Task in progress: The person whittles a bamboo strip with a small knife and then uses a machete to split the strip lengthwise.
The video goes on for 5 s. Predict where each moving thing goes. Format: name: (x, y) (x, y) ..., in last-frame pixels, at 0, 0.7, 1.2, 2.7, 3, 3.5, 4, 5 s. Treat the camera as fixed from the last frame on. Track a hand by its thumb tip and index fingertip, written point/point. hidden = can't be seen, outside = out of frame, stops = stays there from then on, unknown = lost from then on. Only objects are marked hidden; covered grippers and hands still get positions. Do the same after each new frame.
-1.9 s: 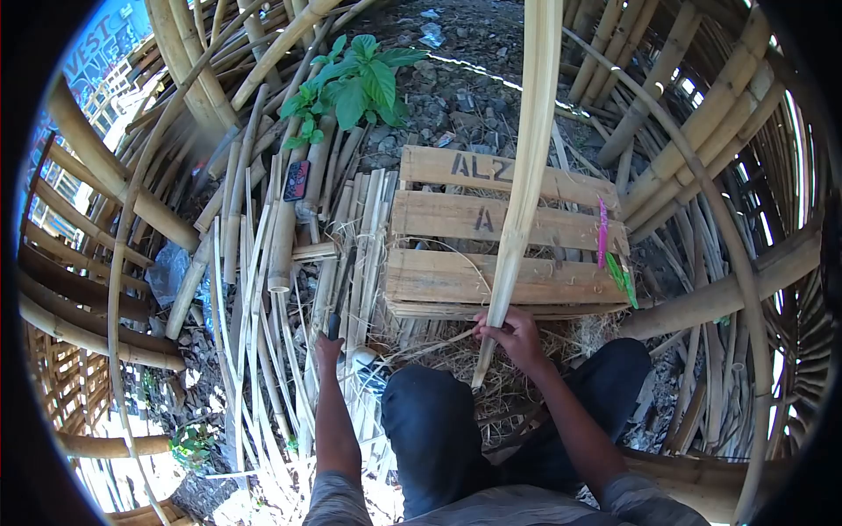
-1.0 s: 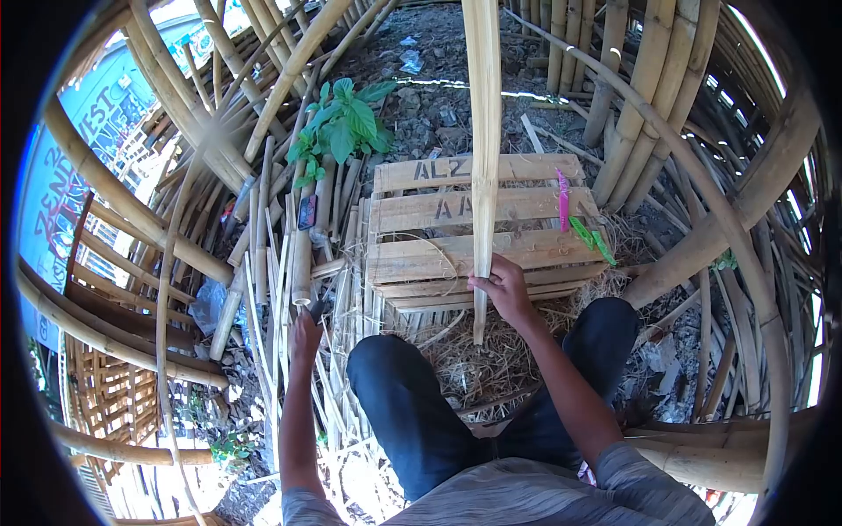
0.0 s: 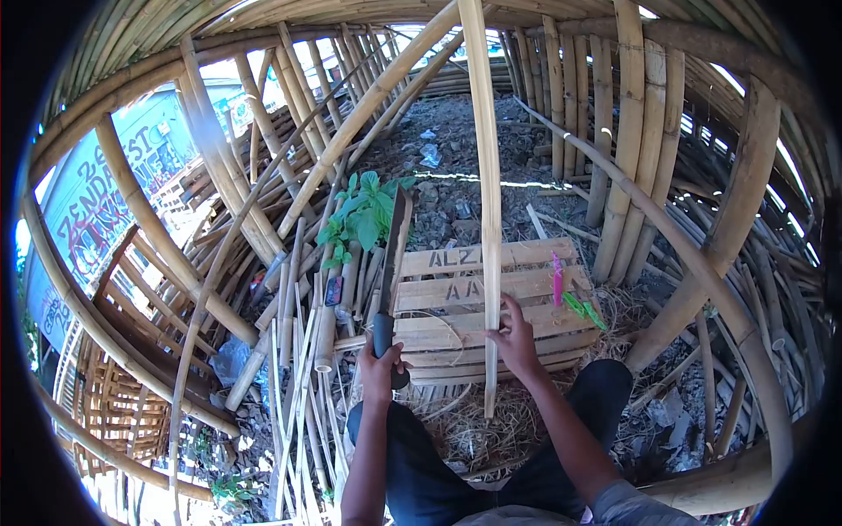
black-handled machete: (389, 283) (333, 291) (284, 308) (404, 226) (421, 225) (426, 211) (563, 76) (621, 32)
long pale bamboo strip: (491, 204) (496, 240) (430, 263) (428, 244) (447, 231) (461, 223) (497, 205) (536, 212)
left hand: (400, 345)/(395, 336) (355, 369)/(348, 356) (330, 372)/(324, 361) (430, 280)/(428, 278) (483, 293)/(435, 267) (480, 281)/(456, 254) (504, 241)/(515, 253) (544, 179)/(551, 186)
right hand: (485, 329)/(498, 298) (422, 277)/(441, 267) (372, 246)/(388, 244) (411, 282)/(443, 277) (429, 269)/(453, 267) (448, 244)/(462, 252) (591, 148)/(605, 145) (657, 82)/(670, 89)

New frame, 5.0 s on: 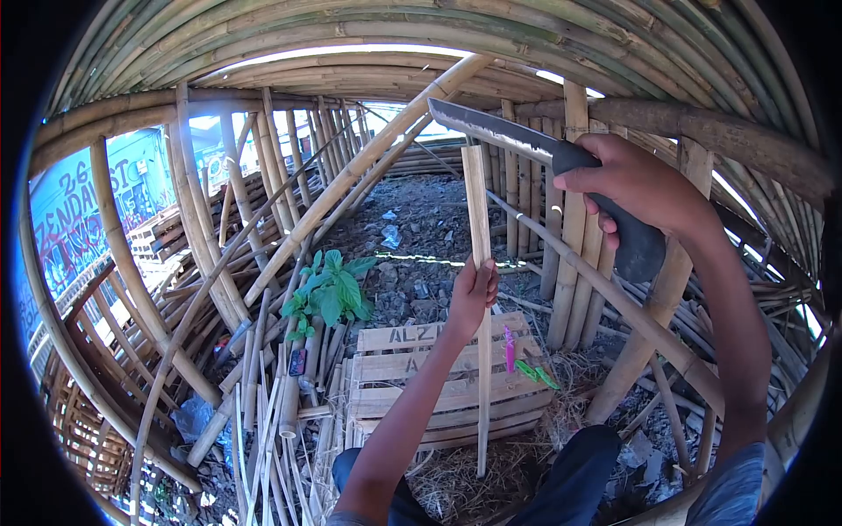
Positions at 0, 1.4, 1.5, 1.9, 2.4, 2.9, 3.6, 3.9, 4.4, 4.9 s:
black-handled machete: (542, 149) (558, 160) (558, 159) (561, 155) (555, 150) (556, 159) (539, 176) (520, 189) (527, 178) (533, 177)
left hand: (489, 262)/(495, 267) (503, 265)/(507, 274) (503, 266)/(507, 274) (494, 313)/(504, 330) (489, 312)/(499, 330) (488, 314)/(499, 332) (482, 310)/(492, 327) stops
right hand: (565, 186)/(580, 185) (574, 195)/(597, 196) (575, 192)/(597, 193) (580, 182)/(597, 184) (573, 174)/(589, 175) (579, 191)/(597, 186) (553, 213)/(569, 208) (541, 235)/(546, 192) (542, 215)/(541, 167) (546, 213)/(543, 165)

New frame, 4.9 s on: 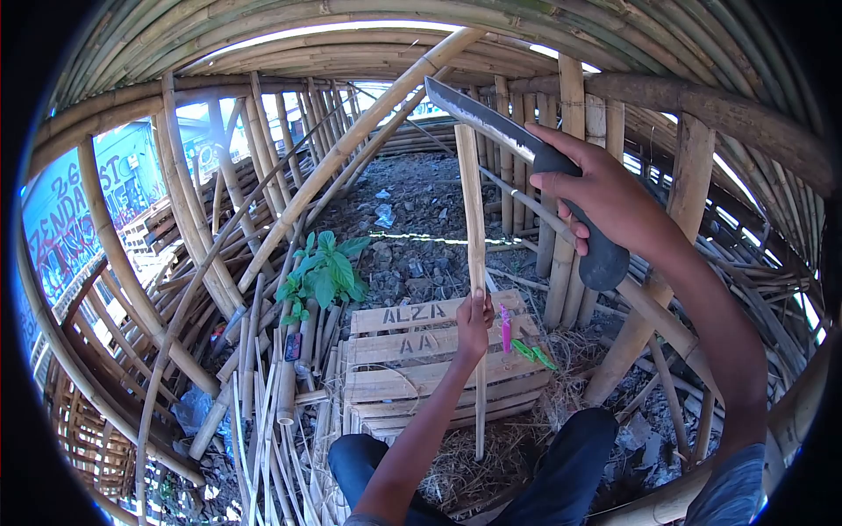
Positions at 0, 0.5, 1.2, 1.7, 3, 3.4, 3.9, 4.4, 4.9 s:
black-handled machete: (526, 146) (527, 142) (534, 141) (532, 139) (571, 127) (554, 132) (552, 135) (565, 133) (566, 146)
long pale bamboo strip: (478, 276) (481, 274) (483, 280) (484, 277) (540, 272) (534, 273) (534, 275) (528, 273) (528, 273)
left hand: (475, 290)/(487, 307) (477, 290)/(489, 307) (477, 290)/(489, 308) (478, 290)/(490, 307) (464, 165)/(480, 173) (465, 165)/(479, 173) (469, 166)/(482, 175) outside/(471, 9) (510, 71)/(513, 97)
right hand: (541, 184)/(537, 134) (539, 183)/(540, 135) (542, 174)/(538, 129) (539, 177)/(536, 134) (578, 155)/(557, 118) (566, 165)/(547, 125) (565, 165)/(543, 119) (582, 169)/(561, 127) (585, 183)/(566, 138)

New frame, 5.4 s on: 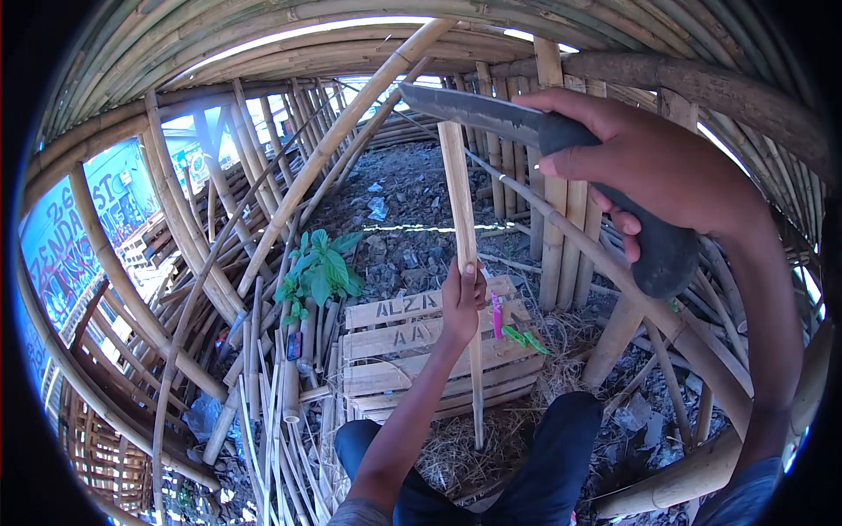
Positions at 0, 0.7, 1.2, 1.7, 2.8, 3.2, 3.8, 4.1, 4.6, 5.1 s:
black-handled machete: (534, 129) (563, 151) (541, 169) (521, 185) (556, 138) (564, 160) (598, 146) (595, 172) (572, 158) (549, 152)
long pale bamboo strip: (468, 270) (483, 283) (460, 297) (440, 286) (462, 271) (464, 289) (480, 282) (480, 284) (451, 280) (451, 280)
left hand: (470, 265)/(482, 268) (482, 306)/(495, 323) (458, 255)/(476, 285) (442, 314)/(460, 330) (456, 341)/(472, 356) (456, 347)/(472, 362) (465, 334)/(478, 350) (465, 346)/(475, 360) (422, 323)/(437, 298) (466, 3)/(474, 24)
right hand: (564, 167)/(541, 114) (597, 195)/(573, 139) (567, 90)/(550, 59) (549, 216)/(541, 166) (598, 185)/(567, 121) (606, 239)/(625, 218) (670, 223)/(665, 190) (664, 255)/(660, 215) (642, 240)/(644, 216) (624, 221)/(627, 198)

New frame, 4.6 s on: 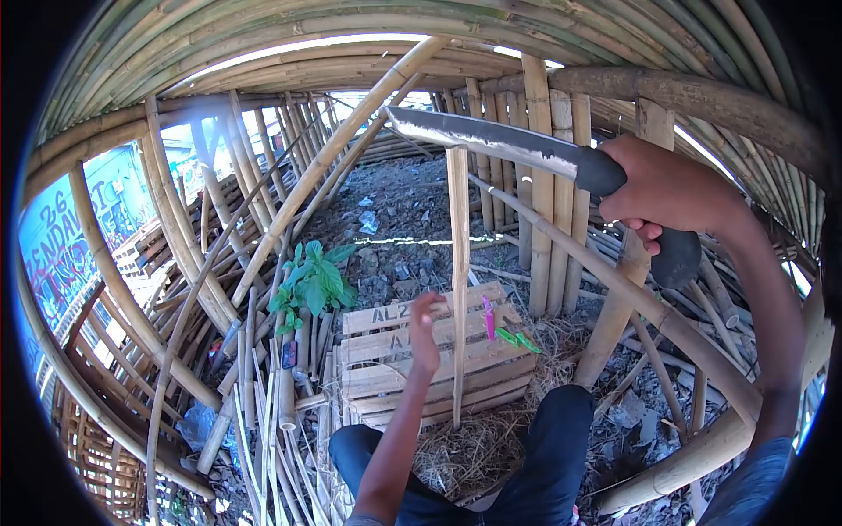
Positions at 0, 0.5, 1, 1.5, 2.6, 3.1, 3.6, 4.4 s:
black-handled machete: (553, 155) (534, 152) (526, 152) (499, 148) (525, 142) (561, 173) (505, 140) (510, 171)
long pale bamboo strip: (460, 279) (460, 279) (460, 279) (460, 279) (436, 270) (433, 284) (430, 273) (443, 281)
left hand: (423, 314)/(435, 293) (466, 28)/(470, 45) (457, 58)/(465, 60) (397, 94)/(406, 87) (436, 327)/(450, 344) (434, 333)/(447, 350) (432, 335)/(446, 349) (438, 344)/(447, 360)
right hand: (613, 217)/(615, 199) (598, 202)/(600, 186) (595, 204)/(596, 190) (530, 186)/(544, 187) (552, 189)/(548, 139) (557, 195)/(550, 147) (559, 182)/(546, 138) (576, 201)/(566, 165)

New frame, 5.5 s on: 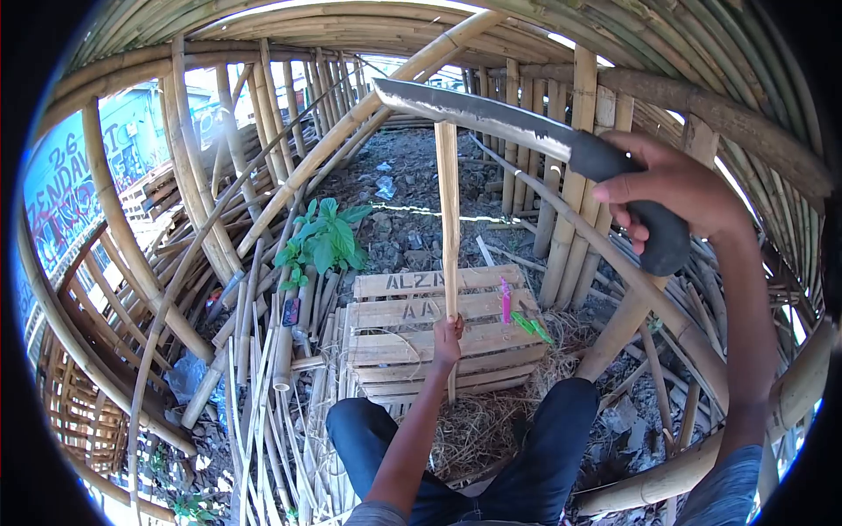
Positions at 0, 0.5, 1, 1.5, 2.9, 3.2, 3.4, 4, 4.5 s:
black-handled machete: (553, 139) (532, 160) (571, 140) (579, 133) (603, 137) (600, 139) (607, 138) (602, 140) (624, 151)
long pale bamboo strip: (451, 256) (456, 250) (491, 235) stops
left hand: (448, 314)/(457, 329) (451, 309)/(461, 324) (466, 113)/(469, 105) (512, 14)/(509, 30) (518, 22)/(548, 26) (531, 79)/(511, 81) (537, 57)/(535, 58) (527, 22)/(519, 22) (573, 30)/(568, 30)
right hand: (599, 196)/(595, 179) (563, 220)/(563, 211) (611, 191)/(614, 191) (624, 181)/(624, 179) (656, 186)/(652, 180) (654, 183)/(651, 177) (662, 187)/(655, 178) (659, 189)/(650, 157) (675, 207)/(664, 174)

